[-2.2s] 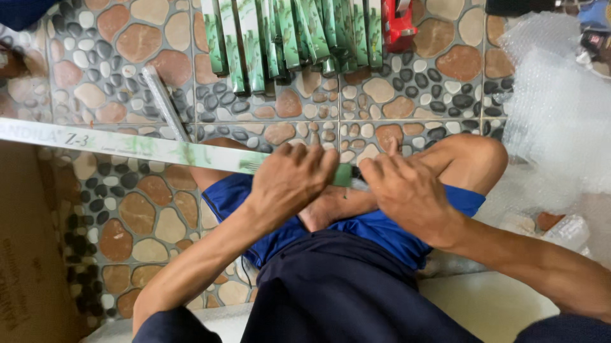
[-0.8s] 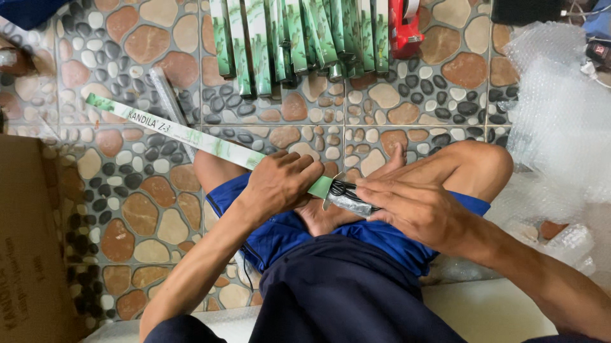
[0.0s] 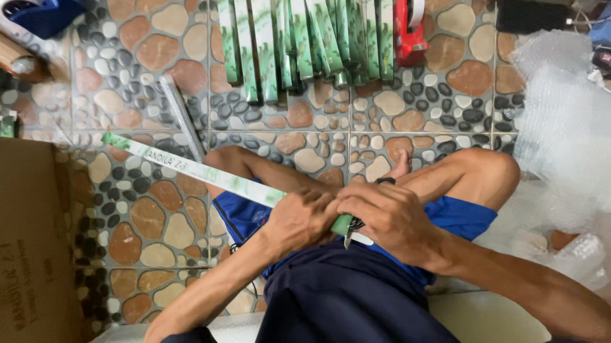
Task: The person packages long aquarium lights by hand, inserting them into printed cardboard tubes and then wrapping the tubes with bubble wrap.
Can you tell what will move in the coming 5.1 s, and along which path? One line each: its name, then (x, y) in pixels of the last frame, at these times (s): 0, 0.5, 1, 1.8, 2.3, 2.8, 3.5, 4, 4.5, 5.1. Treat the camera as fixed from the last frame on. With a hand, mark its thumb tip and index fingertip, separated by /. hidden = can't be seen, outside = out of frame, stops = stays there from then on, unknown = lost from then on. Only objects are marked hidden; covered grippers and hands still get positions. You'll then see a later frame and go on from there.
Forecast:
green and white Kandila cardboard tube: (210, 175) (209, 165) (209, 162) (209, 170) (212, 177) (203, 170) (201, 179) (201, 184) (246, 90) outside
bubble-wrapped aquarium light with cord: (356, 225) (373, 209) (392, 191) (351, 223) hidden hidden hidden hidden hidden hidden
bubble-wrapped aquarium light with cord: (185, 122) (185, 122) (185, 122) (185, 122) (185, 122) (185, 122) (185, 122) (185, 122) (185, 122) (200, 167)
left hand: (338, 222)/(331, 211) (322, 206)/(327, 183) (313, 191)/(317, 182) (328, 213)/(331, 199) (332, 231)/(332, 205) (336, 232)/(324, 202) (334, 243)/(316, 212) (346, 267)/(320, 228) (361, 232)/(357, 218) (223, 205)/(216, 198)
right hand: (343, 213)/(338, 203) (363, 216)/(356, 181) (403, 199)/(412, 185) (346, 223)/(347, 215) (348, 207)/(362, 221) (355, 220)/(354, 182) (339, 227)/(331, 218) (340, 246)/(337, 234) (331, 182)/(313, 156) (330, 30)/outside

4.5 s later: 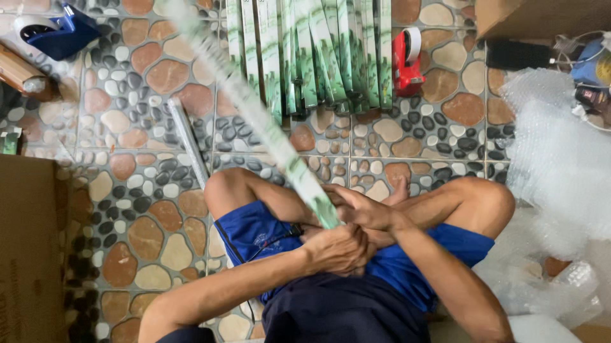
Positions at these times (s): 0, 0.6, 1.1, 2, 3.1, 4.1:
green and white Kandila cardboard tube: (258, 119) (313, 22) hidden hidden hidden hidden
bubble-wrapped aquarium light with cord: (193, 152) (206, 188) (145, 146) (230, 127) (421, 35) (438, 122)
green and white Kandila cardboard tube: (11, 142) (11, 142) (11, 142) (30, 141) (185, 84) (262, 173)
left hand: (364, 260)/(360, 245) (222, 225)/(216, 218) (184, 161)/(186, 161) (55, 154)/(10, 145) (310, 80)/(309, 62) (250, 215)/(250, 220)
right hand: (338, 210)/(318, 183) (337, 67)/(353, 38) (224, 247)/(224, 234) (292, 205)/(296, 200) (425, 197)/(435, 189) (394, 206)/(409, 199)

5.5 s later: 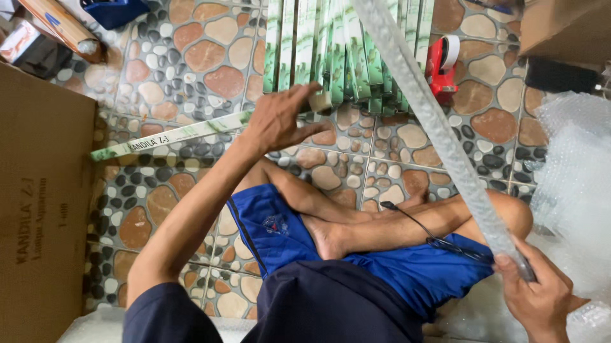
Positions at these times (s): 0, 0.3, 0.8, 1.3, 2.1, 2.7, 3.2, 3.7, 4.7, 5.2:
bubble-wrapped aquarium light with cord: (434, 124) (397, 129) (399, 171) (392, 177) (377, 192) (365, 111) (382, 171) (378, 183) (383, 209) (381, 198)
green and white Kandila cardboard tube: (200, 129) (189, 121) (174, 117) (198, 168) (215, 161) (198, 136) (207, 157) (199, 194) (195, 194) (200, 146)
left hand: (322, 118)/(318, 95) (311, 84)/(297, 64) (284, 77)/(282, 34) (308, 190)/(311, 155) (318, 195)/(319, 170) (297, 137)/(294, 113) (315, 180)/(316, 160) (344, 204)/(342, 181) (356, 214)/(355, 194) (343, 192)/(346, 181)
right hand: (506, 252)/(512, 232) (517, 270)/(514, 259) (534, 293)/(532, 277) unknown

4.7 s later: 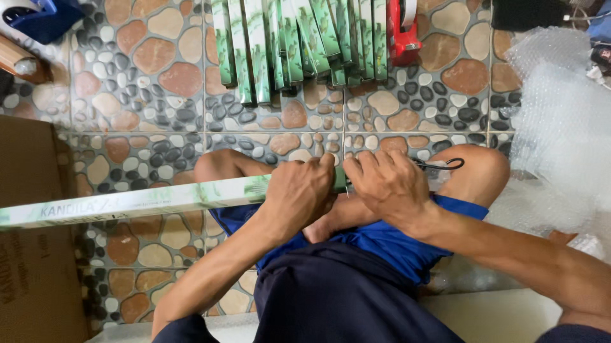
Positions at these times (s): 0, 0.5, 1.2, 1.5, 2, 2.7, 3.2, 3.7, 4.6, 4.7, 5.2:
bubble-wrapped aquarium light with cord: (351, 183) (349, 171) (342, 186) (345, 187) (346, 192) (349, 192) (356, 185) (347, 190) (352, 215) (355, 208) (367, 177)
green and white Kandila cardboard tube: (153, 201) (150, 150) (143, 152) (154, 152) (147, 141) (151, 171) (155, 132) (186, 140) (219, 161) (216, 165) (199, 142)
left hand: (328, 191)/(323, 172) (313, 171)/(314, 160) (318, 175)/(319, 168) (316, 182)/(316, 167) (315, 185)/(315, 174) (319, 181)/(315, 178) (325, 166)/(325, 164) (315, 171)/(315, 167) (337, 215)/(338, 206) (341, 219)/(340, 213) (321, 186)/(323, 166)
right hand: (359, 162)/(357, 162) (359, 187)/(356, 156) (348, 180)/(352, 171) (358, 187)/(347, 164) (361, 201)/(346, 172) (358, 189)/(360, 168) (365, 205)/(364, 176) (371, 192)/(351, 178) (341, 212)/(339, 200) (335, 211)/(328, 205) (360, 185)/(353, 169)

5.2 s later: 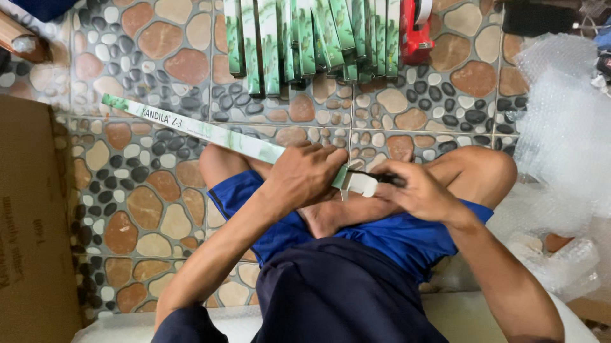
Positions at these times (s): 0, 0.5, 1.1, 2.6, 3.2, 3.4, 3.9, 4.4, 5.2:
green and white Kandila cardboard tube: (215, 134) (218, 135) (230, 151) (228, 145) (216, 144) (213, 140) (227, 131) stops
left hand: (334, 184)/(337, 165) (330, 179)/(339, 157) (347, 219)/(355, 191) (354, 208)/(342, 190) (351, 254)/(336, 201) (360, 251)/(339, 203) (360, 250)/(335, 198) (354, 258)/(336, 199) (368, 228)/(351, 194)
right hand: (373, 185)/(366, 170) (372, 205)/(369, 197) (367, 212)/(364, 214) (356, 206)/(355, 187) (349, 211)/(347, 210) (349, 216)/(350, 214) (358, 215)/(357, 207) (346, 210)/(345, 202) (348, 203)/(359, 196)

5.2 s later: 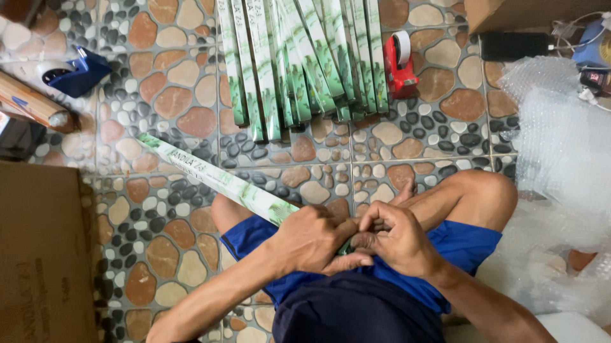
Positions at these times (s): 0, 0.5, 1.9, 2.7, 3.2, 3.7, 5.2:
green and white Kandila cardboard tube: (312, 29) (312, 29) (284, 25) (126, 39) hidden hidden hidden
green and white Kandila cardboard tube: (229, 186) (228, 131) (293, 12) (164, 45) (140, 17) hidden outside
pile of green and white Kandila tubes: (301, 50) (301, 50) (282, 36) (168, 53) (173, 37) (184, 19) (184, 19)
red tape dispenser: (401, 65) (401, 65) (401, 65) (401, 65) (448, 94) (481, 97) (481, 97)
left hand: (367, 265)/(350, 232) (358, 262)/(353, 239) (257, 77)/(231, 60) (108, 75)/(104, 74) (202, 99)/(169, 69) outside outside
right hand: (350, 238)/(360, 230) (358, 251)/(346, 228) (347, 57)/(356, 38) (292, 59)/(300, 43) (443, 117)/(463, 101) outside outside

